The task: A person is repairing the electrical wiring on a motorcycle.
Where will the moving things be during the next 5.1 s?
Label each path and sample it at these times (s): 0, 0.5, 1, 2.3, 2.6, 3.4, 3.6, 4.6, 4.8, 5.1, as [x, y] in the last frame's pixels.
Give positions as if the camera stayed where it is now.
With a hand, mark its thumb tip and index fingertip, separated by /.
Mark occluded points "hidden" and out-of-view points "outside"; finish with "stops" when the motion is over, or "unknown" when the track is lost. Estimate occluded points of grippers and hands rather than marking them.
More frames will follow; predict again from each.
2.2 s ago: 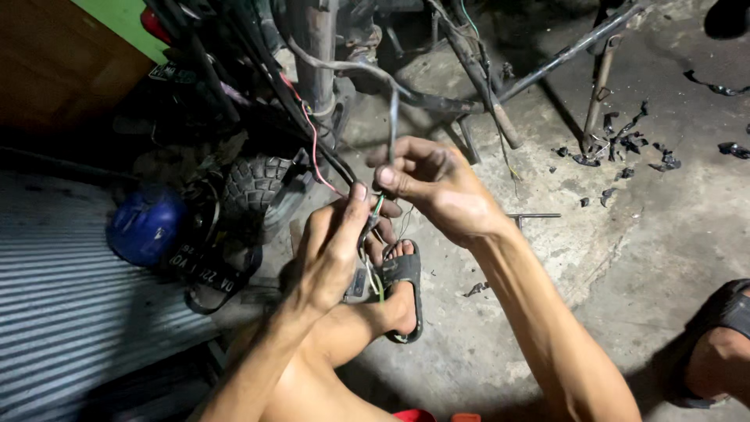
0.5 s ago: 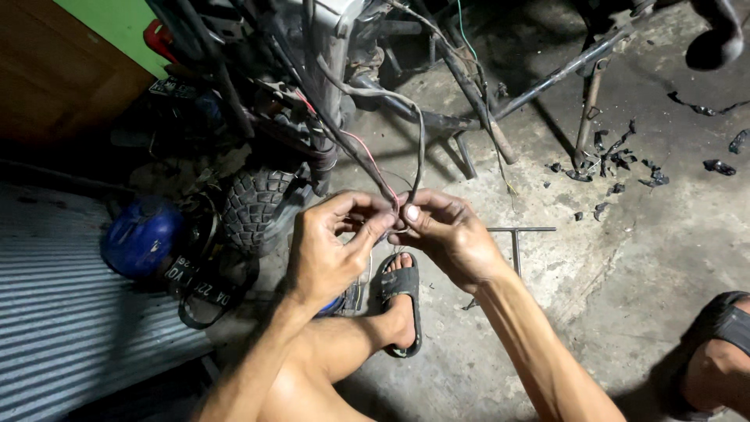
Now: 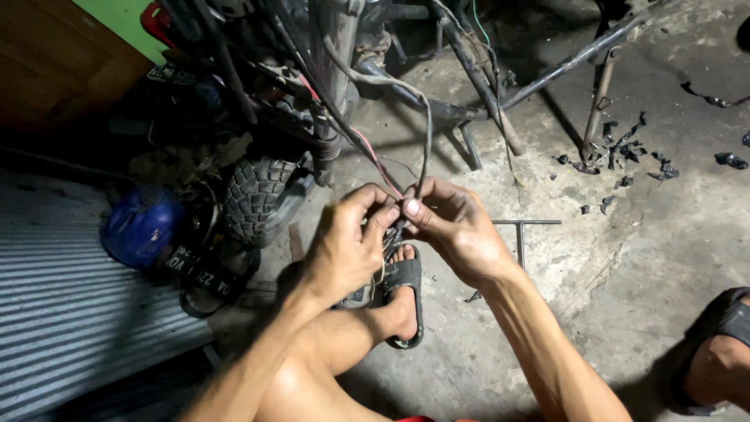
motorcycle wiring bundle: [400, 211] [442, 202] [423, 208] [421, 211] [429, 208] [416, 217] [414, 220] [421, 219] [417, 220] [435, 211]
left hand: [395, 203]/[402, 210] [403, 273]/[392, 263] [411, 202]/[407, 204] [428, 236]/[415, 234] [432, 235]/[421, 233] [416, 211]/[410, 213] [410, 212]/[419, 204] [393, 202]/[402, 198] [413, 217]/[398, 198] [390, 213]/[382, 201]
right hand: [408, 204]/[400, 205] [452, 159]/[446, 151] [430, 195]/[423, 194] [420, 203]/[414, 209] [443, 187]/[423, 195] [411, 217]/[404, 220] [412, 218]/[407, 217] [423, 225]/[406, 226] [425, 224]/[409, 223] [442, 216]/[427, 214]

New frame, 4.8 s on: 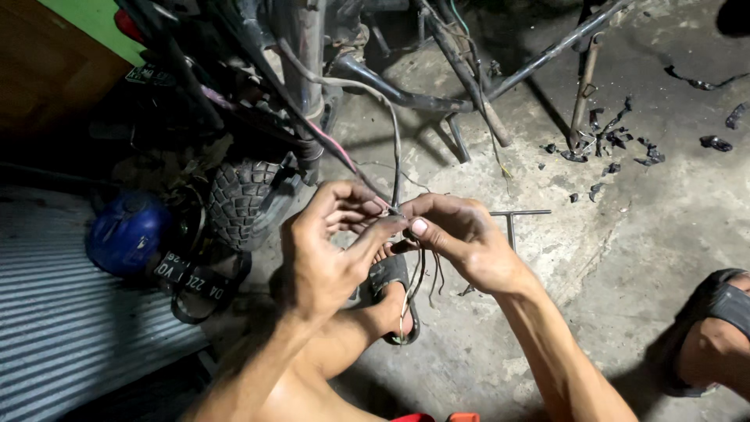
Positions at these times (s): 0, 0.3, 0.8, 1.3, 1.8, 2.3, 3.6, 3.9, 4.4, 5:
motorcycle wiring bundle: [398, 218] [417, 207] [402, 217] [382, 225] [372, 228] [374, 226] [394, 217] [383, 210] [372, 217] [387, 213]
left hand: [393, 215]/[376, 197] [371, 212]/[362, 200] [390, 209]/[390, 214] [376, 198]/[372, 195] [362, 200]/[363, 190] [380, 196]/[375, 202] [392, 205]/[385, 194] [371, 194]/[371, 196] [362, 222]/[357, 236] [385, 234]/[371, 207]
right hand: [407, 222]/[391, 221] [424, 213]/[409, 211] [418, 219]/[403, 222] [389, 238]/[383, 226] [389, 222]/[375, 195] [385, 232]/[382, 232] [397, 217]/[391, 213] [386, 190]/[378, 195] [376, 163]/[371, 175] [411, 176]/[403, 189]

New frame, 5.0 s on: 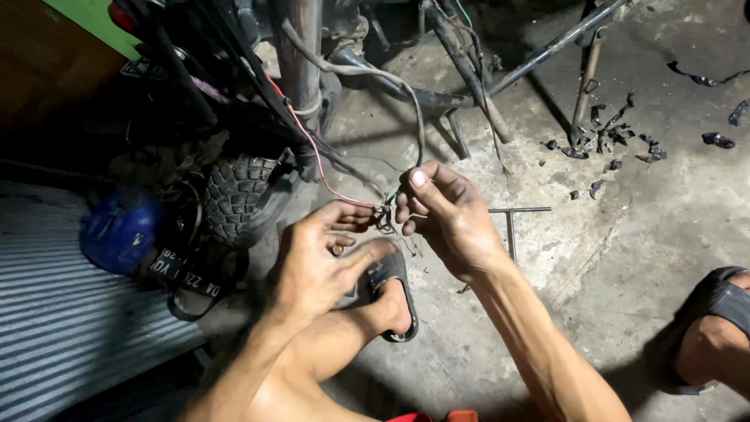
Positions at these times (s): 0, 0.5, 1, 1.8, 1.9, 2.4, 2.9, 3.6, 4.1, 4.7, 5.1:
motorcycle wiring bundle: [387, 211] [399, 246] [382, 248] [392, 240] [393, 240] [389, 237] [392, 239] [397, 239] [396, 241] [401, 234] [408, 231]
left hand: [385, 233]/[370, 205] [415, 267]/[400, 257] [400, 272]/[385, 273] [404, 256]/[388, 232] [398, 241]/[389, 231] [386, 216]/[384, 232] [384, 230]/[390, 232] [394, 235]/[392, 232] [385, 236]/[387, 234] [394, 225]/[391, 228] [400, 222]/[399, 226]
right hand: [411, 173]/[403, 186] [395, 211]/[394, 226] [387, 256]/[388, 248] [411, 241]/[408, 234] [407, 247]/[408, 236] [390, 249]/[390, 250] [392, 254]/[388, 258] [400, 249]/[398, 256] [399, 256]/[404, 256] [401, 240]/[402, 241] [409, 240]/[406, 242]

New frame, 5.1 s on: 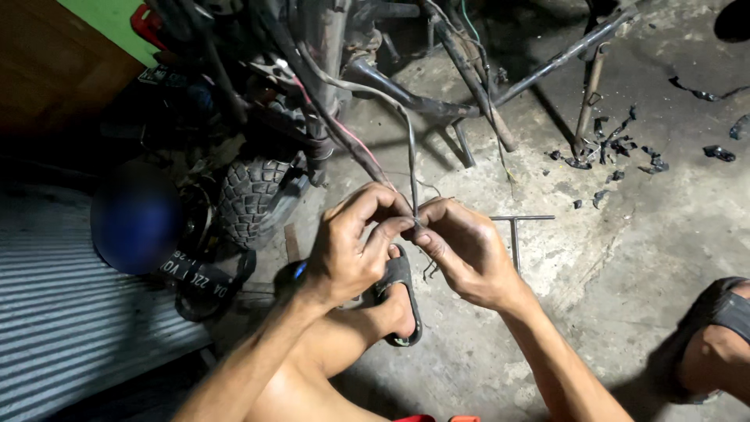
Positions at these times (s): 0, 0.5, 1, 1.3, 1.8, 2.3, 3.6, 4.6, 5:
motorcycle wiring bundle: [416, 224] [411, 225] [412, 231] [415, 229] [402, 240] [400, 236] [388, 246] [394, 261] [403, 232]
left hand: [410, 214]/[409, 217] [408, 213]/[405, 217] [394, 203]/[399, 215] [400, 210]/[402, 220] [385, 212]/[391, 226] [405, 230]/[398, 222] [385, 230]/[384, 237] [231, 191]/[235, 198] [400, 227]/[397, 219]
right hand: [417, 233]/[414, 235] [412, 232]/[416, 231] [415, 243]/[412, 248] [428, 238]/[410, 241] [406, 249]/[399, 258] [397, 244]/[396, 247] [395, 253]/[391, 262] [402, 266]/[386, 286] [408, 240]/[392, 239]

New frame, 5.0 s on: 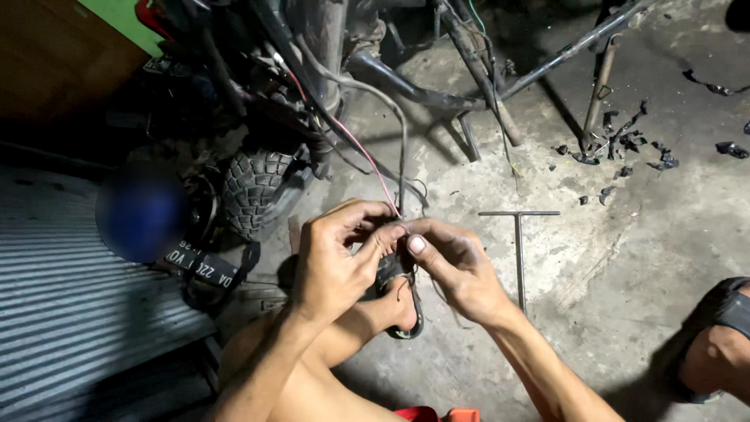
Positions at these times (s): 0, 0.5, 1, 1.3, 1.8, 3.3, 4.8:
left hand: [400, 223]/[397, 215] [387, 205]/[396, 217] [402, 231]/[403, 241] [396, 236]/[397, 247] [352, 209]/[357, 201] [375, 216]/[382, 220] [392, 218]/[393, 219]
right hand: [408, 237]/[393, 235] [413, 240]/[402, 241] [409, 238]/[406, 236] [417, 223]/[411, 245] [404, 241]/[394, 244] [396, 253]/[403, 243] [415, 240]/[418, 237]

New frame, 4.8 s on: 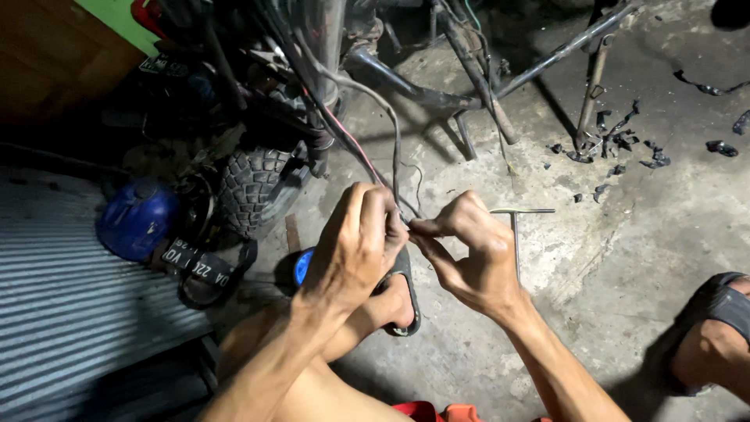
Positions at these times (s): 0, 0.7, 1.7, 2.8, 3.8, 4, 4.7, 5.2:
motorcycle wiring bundle: [404, 223] [400, 227] [424, 203] [425, 207] [448, 183] [435, 182] stops
left hand: [392, 209]/[393, 210] [385, 234]/[389, 226] [416, 203]/[411, 210] [430, 201]/[420, 192] [457, 174]/[441, 171] [443, 172]/[437, 168] [450, 168]/[440, 163] [446, 173]/[442, 167]
right hand: [413, 231]/[416, 228] [410, 225]/[412, 222] [430, 216]/[429, 210] [423, 213]/[419, 213] [457, 184]/[431, 189] [449, 189]/[447, 191] [473, 183]/[445, 184] [441, 196]/[441, 200]

